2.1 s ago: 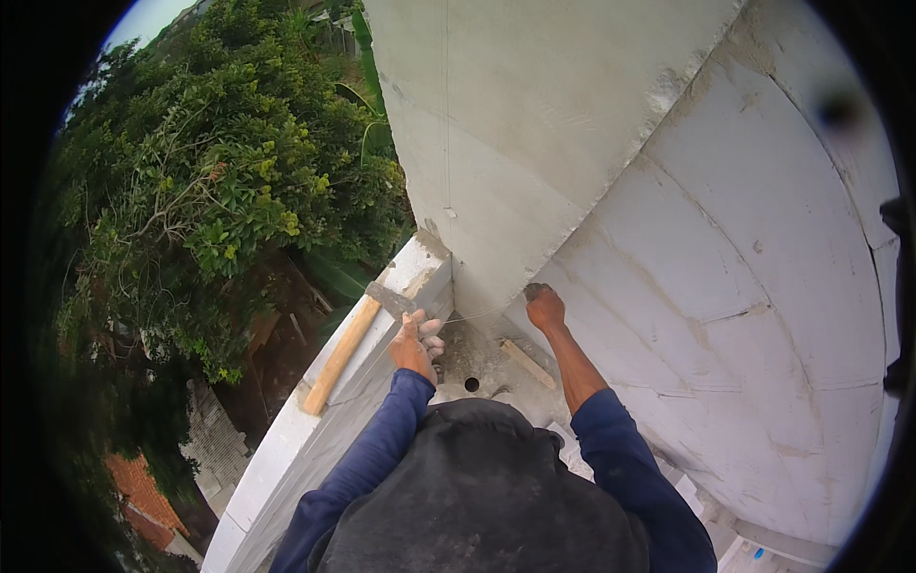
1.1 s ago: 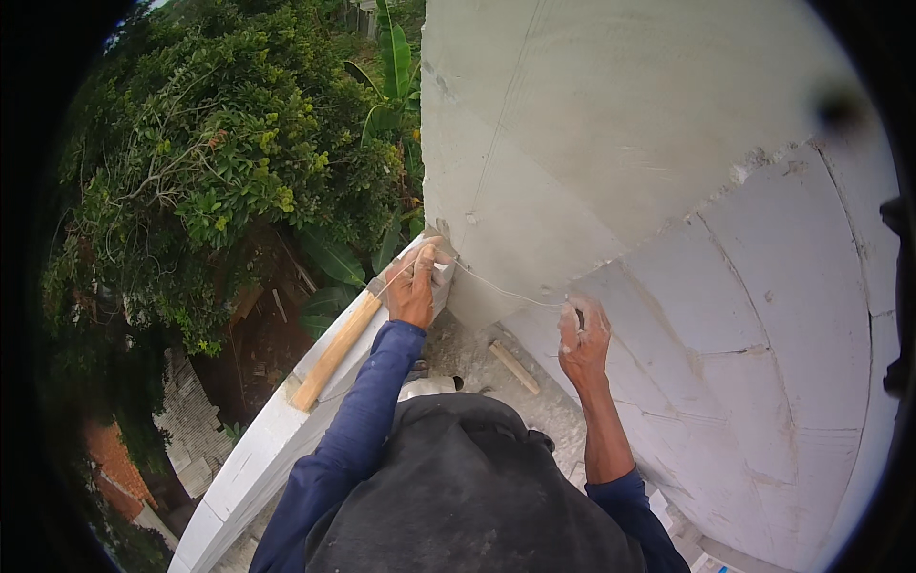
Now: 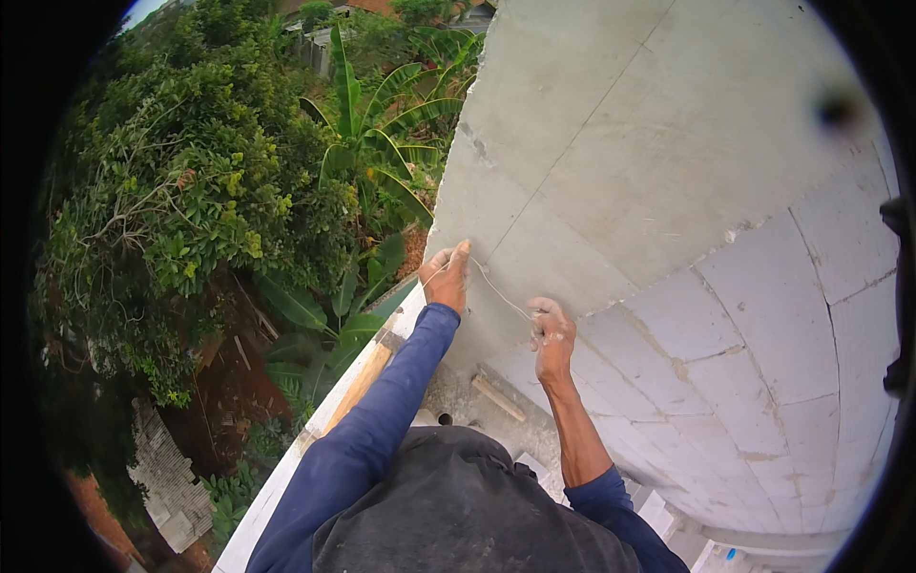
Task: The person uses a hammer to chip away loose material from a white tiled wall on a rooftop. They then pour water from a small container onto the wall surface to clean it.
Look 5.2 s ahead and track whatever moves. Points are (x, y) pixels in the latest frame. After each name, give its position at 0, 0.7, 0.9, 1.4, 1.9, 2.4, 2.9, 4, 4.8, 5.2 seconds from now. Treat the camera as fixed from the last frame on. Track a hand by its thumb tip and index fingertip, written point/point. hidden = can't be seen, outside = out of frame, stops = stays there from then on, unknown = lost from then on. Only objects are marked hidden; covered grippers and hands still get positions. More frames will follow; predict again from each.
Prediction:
left hand: (466, 244)/(465, 259) (471, 243)/(473, 258) (471, 242)/(471, 258) (475, 251)/(473, 261) (477, 258)/(477, 271) (476, 257)/(477, 269) (476, 259)/(477, 269) (490, 287)/(493, 302) (463, 272)/(453, 271) (462, 267)/(455, 273)
right hand: (536, 313)/(529, 307) (493, 309)/(499, 309) (501, 305)/(505, 304) (497, 305)/(502, 305) (492, 274)/(499, 272) (487, 280)/(493, 280) (488, 285)/(494, 289) (508, 297)/(513, 305) stops

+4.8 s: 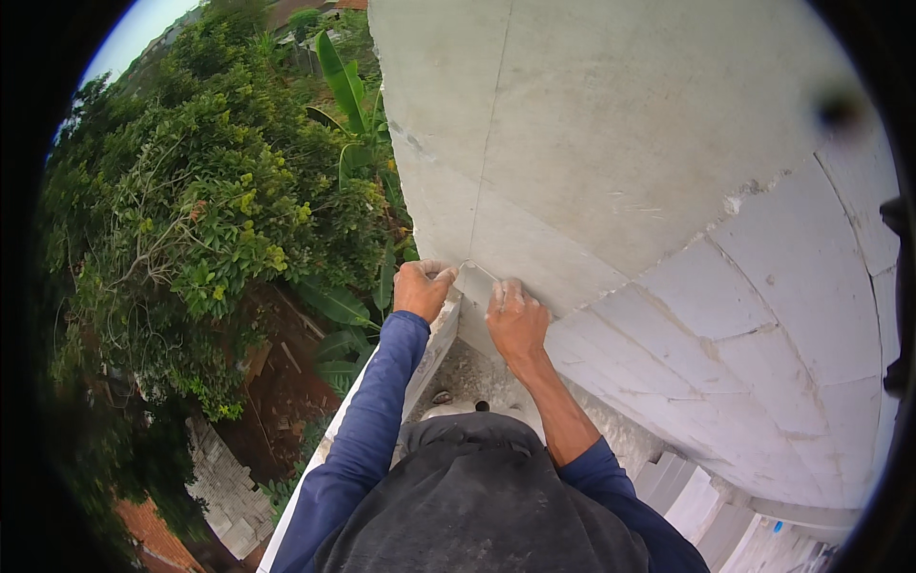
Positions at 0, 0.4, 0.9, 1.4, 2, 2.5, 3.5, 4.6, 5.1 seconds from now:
left hand: (450, 270)/(443, 269) (450, 264)/(446, 270) (460, 261)/(456, 264) (454, 278)/(451, 281) (461, 265)/(458, 271) (457, 273)/(454, 278) (458, 273)/(454, 282) (462, 269)/(461, 274) (464, 267)/(464, 273)
right hand: (498, 288)/(505, 293) (496, 290)/(502, 295) (504, 292)/(508, 297) (511, 292)/(516, 296) (521, 309)/(526, 308) (520, 307)/(524, 310) (526, 315)/(529, 315) (536, 306)/(540, 308) (535, 313)/(541, 314)

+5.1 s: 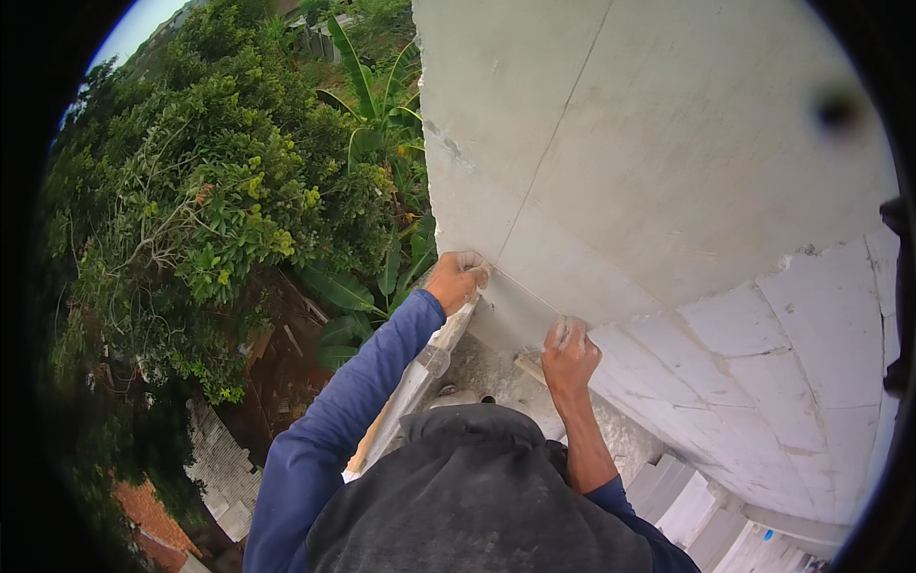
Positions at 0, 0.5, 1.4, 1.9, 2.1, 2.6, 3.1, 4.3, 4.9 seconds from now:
wooden-handled hammer: (391, 401) (391, 401) (391, 401) (391, 401) (391, 401) (391, 401) (379, 409) (481, 405) (599, 422)
thin white string line: (495, 269) (496, 271) (529, 295) (526, 289) (517, 283) (496, 263) (501, 267) (494, 268) (490, 268)
left hand: (488, 270)/(487, 276) (483, 283)/(484, 271) (563, 318)/(566, 326) (587, 331)/(590, 329) (591, 328)/(596, 328) (609, 316)/(613, 320) (613, 318)/(616, 323) (604, 315)/(604, 317) (601, 314)/(604, 316)
right hand: (560, 322)/(565, 323) (557, 322)/(559, 326) (587, 335)/(579, 337) (602, 323)/(597, 319) (606, 325)/(607, 325) (629, 360)/(627, 357) (399, 390)/(400, 362) (489, 415)/(481, 395) (584, 429)/(587, 414)

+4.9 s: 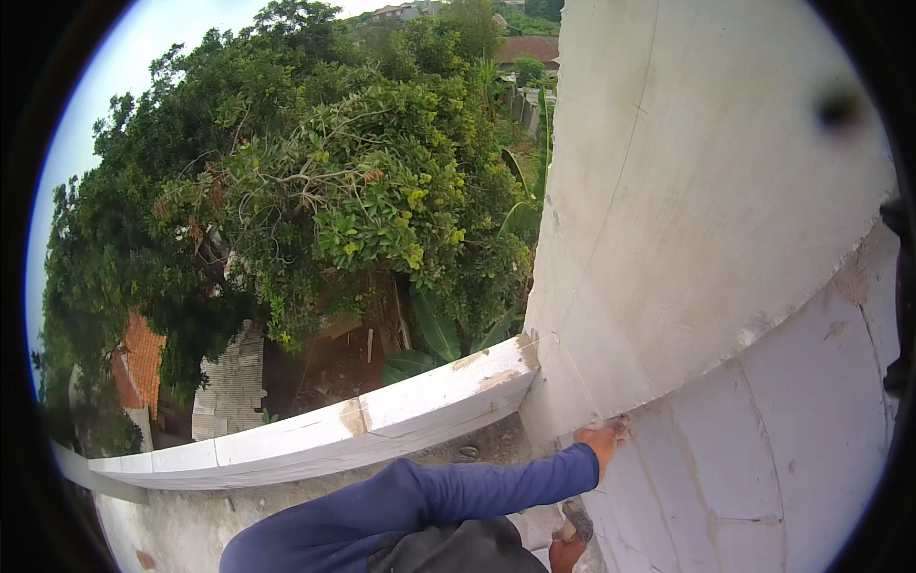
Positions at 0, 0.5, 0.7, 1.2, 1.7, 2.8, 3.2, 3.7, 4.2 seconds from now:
wooden-handled hammer: (572, 527) (630, 466) (639, 480) (639, 474) (639, 462) (577, 539) (569, 502) (580, 513) (511, 495)
thin white string line: (557, 340) (555, 336) (555, 337) (554, 335) (556, 334) (395, 400) (342, 413) (315, 418) (135, 366)
left hand: (625, 421)/(628, 427) (626, 416)/(625, 425) (625, 416)/(622, 426) (621, 417)/(620, 424) (619, 416)/(620, 421) (369, 407)/(385, 397) (329, 435)/(342, 416) (304, 419)/(310, 411) (374, 463)/(384, 443)
right hand: (556, 530)/(568, 519) (612, 458)/(620, 459) (614, 458)/(623, 459) (613, 456)/(623, 454) (615, 455)/(628, 448) (559, 550)/(562, 552) (561, 513)/(561, 512) (577, 523)/(583, 520) (512, 501)/(519, 496)

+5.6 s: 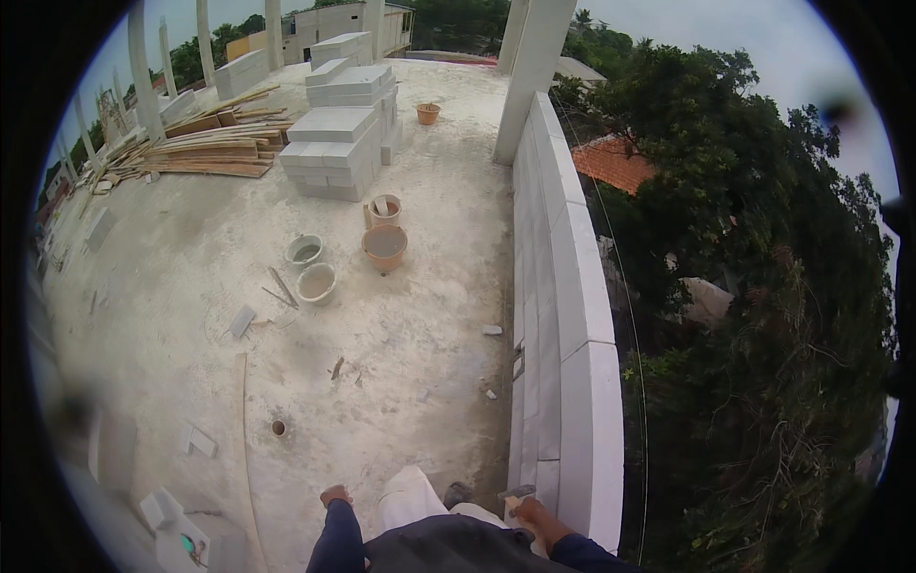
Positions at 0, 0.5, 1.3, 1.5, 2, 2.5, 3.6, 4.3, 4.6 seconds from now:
wooden-handled hammer: (521, 511) (496, 379) (496, 279) (504, 233) (431, 164) (365, 127) (349, 128) stops
clear plastic measuring jug: (382, 206) (382, 206) (382, 206) (382, 206) (382, 206) (382, 206) (383, 202) (390, 250) (390, 250)
left hand: (343, 483)/(349, 482) (343, 416)/(342, 416) (379, 267)/(382, 271) (377, 246)/(378, 250) (350, 209)/(349, 214) (403, 217)/(404, 225) (444, 189)/(447, 192) (452, 194)/(456, 195) (452, 196)/(456, 197)
right hand: (509, 514)/(523, 510) (489, 382)/(504, 382) (491, 278)/(500, 288) (493, 230)/(504, 234) (428, 165)/(430, 168) (367, 129)/(367, 128) (386, 199)/(387, 198) (389, 242)/(391, 244) (389, 243)/(391, 244)

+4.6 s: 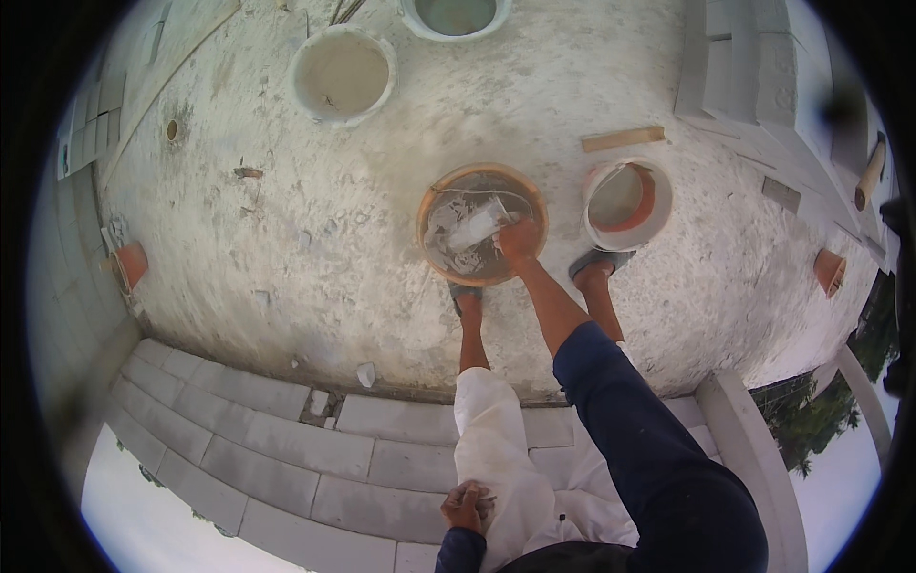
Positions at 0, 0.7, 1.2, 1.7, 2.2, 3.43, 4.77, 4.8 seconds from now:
clear plastic measuring jug: (478, 225) (535, 316) (593, 312) (599, 335) (579, 342) (543, 343) (556, 340) (556, 340)
left hand: (474, 486)/(478, 484) (445, 439)/(443, 433) (468, 447)/(465, 441) (424, 425)/(421, 416) (381, 434)/(380, 426) (383, 440)/(383, 434) stops
right hand: (496, 222)/(504, 220) (541, 344)/(545, 331) (594, 329)/(592, 329) (601, 352)/(599, 353) (579, 355)/(576, 358) (536, 352)/(538, 351) (525, 340)/(533, 340) (526, 339)/(533, 340)

